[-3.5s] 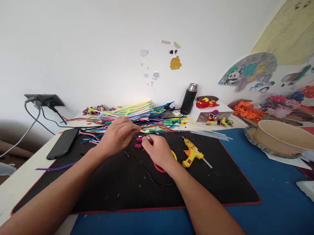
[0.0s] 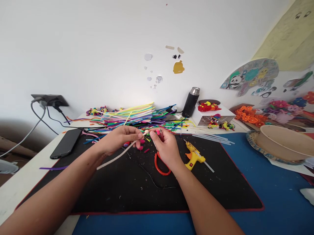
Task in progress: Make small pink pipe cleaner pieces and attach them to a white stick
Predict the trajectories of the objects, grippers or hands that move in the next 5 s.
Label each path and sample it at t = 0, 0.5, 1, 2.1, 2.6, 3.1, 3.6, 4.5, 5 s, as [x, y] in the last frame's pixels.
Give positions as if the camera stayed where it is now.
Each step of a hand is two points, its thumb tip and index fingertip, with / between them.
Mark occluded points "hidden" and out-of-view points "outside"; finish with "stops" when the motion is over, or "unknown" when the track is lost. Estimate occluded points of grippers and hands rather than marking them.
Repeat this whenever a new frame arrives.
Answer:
pink lighter: [159, 134] [158, 134] [158, 133] [144, 145] [142, 151] [142, 156] stops
long white pipe cleaner: [125, 151] [128, 151] [128, 151] [107, 141] [88, 148] [77, 153] [119, 138] [131, 152] [139, 129]
red and yellow scissors: [161, 166] [161, 166] [161, 166] [161, 166] [161, 166] [151, 160] [151, 162] [120, 189] [133, 187]
left hand: [145, 135]/[140, 144] [147, 140]/[145, 143] [146, 141]/[143, 148] [131, 129]/[127, 135] [125, 129]/[123, 135] [117, 131]/[117, 137] [124, 140]/[124, 144] [144, 149]/[144, 151] [135, 130]/[138, 133]
right hand: [151, 132]/[149, 134] [148, 133]/[148, 136] [149, 134]/[149, 137] [137, 146]/[138, 148] [132, 154]/[136, 155] [162, 159]/[165, 156] [161, 160]/[161, 157] [140, 163]/[143, 159] [151, 163]/[148, 160]

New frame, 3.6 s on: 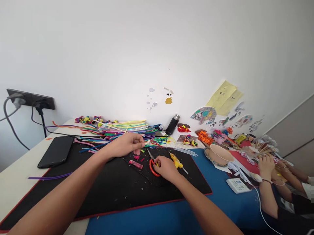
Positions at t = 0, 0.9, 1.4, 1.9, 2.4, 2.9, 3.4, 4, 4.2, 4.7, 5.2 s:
long white pipe cleaner: [142, 144] [146, 155] [145, 140] [122, 138] [123, 139] [125, 141] [125, 141] [125, 141] [125, 141] [126, 142] [127, 146]
red and yellow scissors: [154, 164] [157, 168] [159, 171] [157, 172] stops
left hand: [148, 145]/[143, 149] [158, 152]/[153, 155] [143, 141]/[142, 144] [144, 142]/[143, 144] [145, 148]/[143, 151] [145, 150]/[143, 153] [145, 150]/[143, 153] [145, 151]/[143, 154] [145, 151]/[143, 154] [145, 152]/[144, 155] [146, 155]/[144, 157]
right hand: [155, 166]/[155, 163] [153, 162]/[149, 162] [158, 163]/[150, 164] [153, 164]/[146, 167] [152, 162]/[145, 167] [151, 162]/[146, 168] [150, 163]/[147, 169] [150, 162]/[147, 169] [149, 163]/[147, 169] [149, 163]/[148, 170] [149, 169]/[149, 170]

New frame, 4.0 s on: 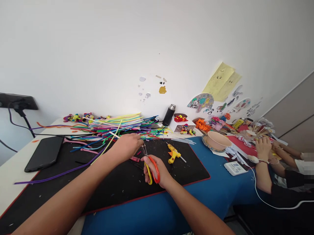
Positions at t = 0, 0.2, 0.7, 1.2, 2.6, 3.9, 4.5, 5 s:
long white pipe cleaner: [117, 136] [117, 137] [118, 137] [121, 141] [123, 142] [134, 142] [135, 147] [142, 159]
red and yellow scissors: [150, 164] [149, 164] [151, 165] [151, 165] [154, 159] stops
left hand: [140, 144]/[138, 147] [139, 144]/[138, 147] [139, 146]/[139, 149] [141, 148]/[140, 151] [135, 143]/[134, 145] [140, 144]/[137, 147] [138, 147]/[136, 151] [144, 158]/[143, 158]
right hand: [144, 156]/[143, 162] [144, 156]/[142, 162] [144, 157]/[144, 163] [145, 162]/[145, 163] [151, 160]/[153, 157] [144, 142]/[144, 143] stops

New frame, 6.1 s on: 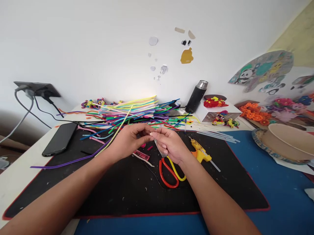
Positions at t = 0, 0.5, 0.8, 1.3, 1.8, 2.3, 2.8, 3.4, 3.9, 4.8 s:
left hand: [154, 137]/[155, 135] [157, 136]/[153, 136] [158, 136]/[153, 136] [155, 130]/[154, 132] [154, 130]/[153, 132] [154, 133]/[157, 130] [157, 133]/[154, 130] stops

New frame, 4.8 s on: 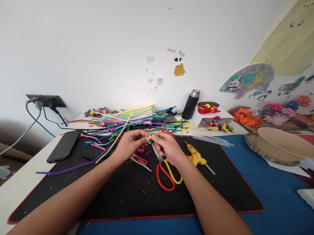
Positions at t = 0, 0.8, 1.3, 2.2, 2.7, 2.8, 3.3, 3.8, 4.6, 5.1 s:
small white pipe cleaner coil: [151, 136] [150, 138] [151, 137] [150, 136] [150, 137] [150, 137] [150, 136] [159, 139] [162, 145] [162, 144]
left hand: [153, 138]/[151, 138] [153, 140]/[151, 139] [153, 138]/[150, 139] [151, 137]/[150, 137] [150, 137]/[151, 138] [150, 137]/[152, 138] [150, 138]/[151, 136] [149, 135]/[149, 128] [148, 137]/[150, 135] [146, 136]/[148, 135]
right hand: [152, 135]/[154, 141] [150, 136]/[153, 140] [151, 135]/[152, 138] [151, 135]/[153, 140] [150, 137]/[152, 140] [150, 137]/[151, 140] [151, 136]/[151, 139] [159, 140]/[160, 142] [164, 145]/[164, 146] [165, 143]/[164, 142]

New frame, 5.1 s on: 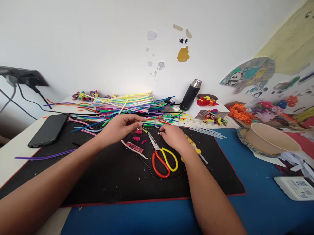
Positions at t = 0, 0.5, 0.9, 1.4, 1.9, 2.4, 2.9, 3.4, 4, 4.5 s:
long white pipe cleaner: [134, 151] [134, 151] [140, 155] [141, 141] [138, 130] [131, 131] [126, 129] [110, 148] [104, 151] [119, 112]
red and yellow scissors: [162, 156] [162, 156] [162, 156] [162, 156] [162, 156] [158, 157] [158, 157] [156, 155] [143, 157] [151, 158]
left hand: [144, 124]/[145, 123] [139, 142]/[141, 144] [141, 154]/[142, 155] [145, 141]/[146, 144] [142, 132]/[142, 134] [138, 132]/[139, 133] [135, 131]/[136, 132] [141, 132]/[141, 129] [143, 125]/[143, 129] [132, 111]/[131, 116]
right hand: [161, 133]/[160, 132] [161, 133]/[160, 134] [156, 127]/[155, 129] [152, 133]/[156, 137] [149, 149]/[153, 146] [161, 159]/[161, 154] [162, 159]/[161, 157] [154, 151]/[159, 153] [147, 148]/[141, 146] [158, 148]/[145, 143]

